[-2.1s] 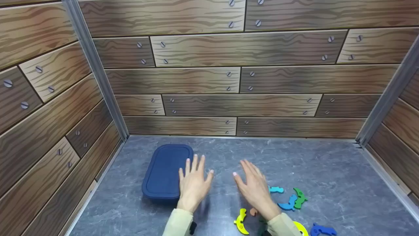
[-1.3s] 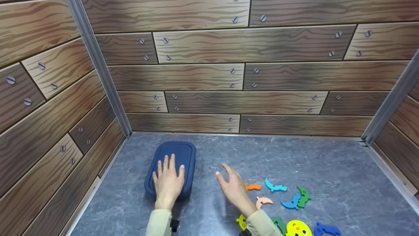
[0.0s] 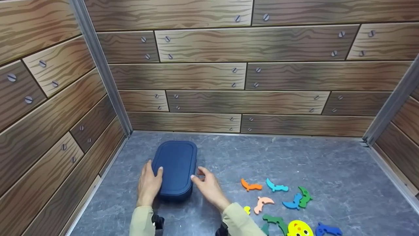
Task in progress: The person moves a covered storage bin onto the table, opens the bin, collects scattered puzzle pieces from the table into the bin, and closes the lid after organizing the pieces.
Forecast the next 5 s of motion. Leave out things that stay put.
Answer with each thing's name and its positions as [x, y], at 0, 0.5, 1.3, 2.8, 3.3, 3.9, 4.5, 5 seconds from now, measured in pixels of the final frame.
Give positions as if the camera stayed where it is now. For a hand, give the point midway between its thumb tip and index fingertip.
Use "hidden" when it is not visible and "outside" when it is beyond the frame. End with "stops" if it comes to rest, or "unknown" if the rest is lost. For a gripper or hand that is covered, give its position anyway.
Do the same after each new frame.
dark blue plastic storage bin: [174, 174] [174, 174] [173, 174] [176, 178] [179, 180] [182, 182] [186, 184] [190, 186]
dark blue bin lid: [173, 167] [173, 167] [172, 167] [176, 171] [178, 172] [181, 175] [186, 177] [190, 179]
left hand: [163, 165] [161, 168] [162, 171] [165, 174] [167, 175] [170, 178] [174, 180] [177, 182]
right hand: [202, 172] [198, 175] [197, 176] [202, 180] [204, 182] [207, 184] [211, 186] [216, 188]

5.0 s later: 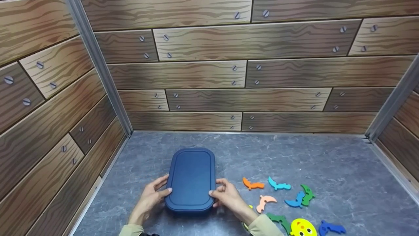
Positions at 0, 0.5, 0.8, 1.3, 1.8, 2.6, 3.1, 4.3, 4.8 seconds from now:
dark blue plastic storage bin: [192, 186] [195, 187] [197, 188] [200, 190] [204, 194] [207, 198] [210, 201] stops
dark blue bin lid: [192, 179] [195, 181] [197, 182] [200, 185] [204, 188] [207, 192] [210, 195] [212, 198] [212, 198]
left hand: [178, 182] [180, 185] [183, 186] [185, 188] [188, 192] [191, 197] [193, 199] [195, 203] [193, 208]
right hand: [217, 188] [221, 190] [223, 191] [227, 194] [230, 197] [235, 202] [238, 205] [240, 208] [242, 209]

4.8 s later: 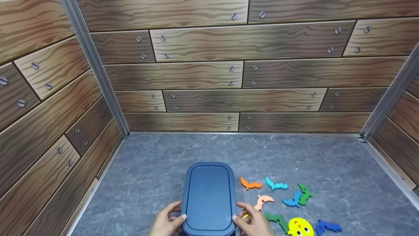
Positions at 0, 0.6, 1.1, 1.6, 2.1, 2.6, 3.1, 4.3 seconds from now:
left hand: [191, 209] [193, 216] [192, 216] [192, 216] [192, 214] [192, 214] [191, 211] [200, 180]
right hand: [240, 209] [239, 215] [239, 215] [239, 217] [240, 218] [240, 218] [242, 210] [219, 166]

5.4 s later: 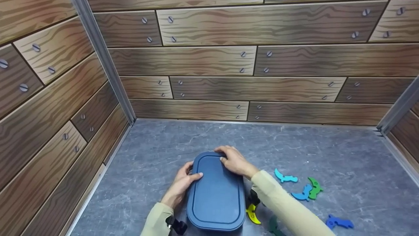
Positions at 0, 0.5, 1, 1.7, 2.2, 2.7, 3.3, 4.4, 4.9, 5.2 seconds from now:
left hand: [207, 169] [202, 166] [202, 167] [202, 168] [199, 169] [201, 181] [200, 184] [197, 190] stops
right hand: [223, 156] [222, 156] [224, 156] [223, 155] [223, 155] [224, 155] [248, 172] [246, 199] [249, 197] [248, 195]

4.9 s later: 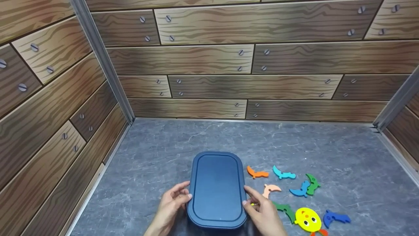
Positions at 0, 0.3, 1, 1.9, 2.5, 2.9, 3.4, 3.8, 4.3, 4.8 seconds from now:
dark blue bin lid: [217, 188] [216, 188] [201, 182] [184, 179] [174, 177] [168, 178] [162, 179] [157, 182] [151, 184] [149, 189]
left hand: [198, 189] [196, 190] [182, 187] [165, 185] [157, 184] [150, 185] [144, 186] [138, 188] [132, 191] [131, 195]
right hand: [248, 194] [247, 192] [233, 189] [214, 187] [203, 187] [196, 190] [188, 193] [181, 195] [174, 200] [169, 207]

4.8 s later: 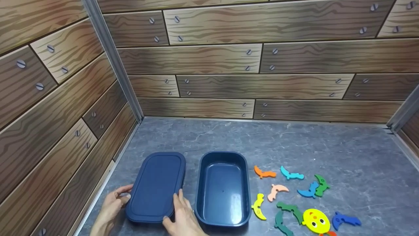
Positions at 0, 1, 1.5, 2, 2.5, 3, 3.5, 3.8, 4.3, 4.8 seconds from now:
left hand: [140, 191] [145, 196] [149, 198] [153, 201] [158, 194] [181, 189] [197, 185] [205, 185] [209, 186] [209, 189]
right hand: [177, 204] [181, 206] [181, 207] [181, 208] [178, 211] [179, 215] [201, 203] [217, 197] [242, 194] [265, 191]

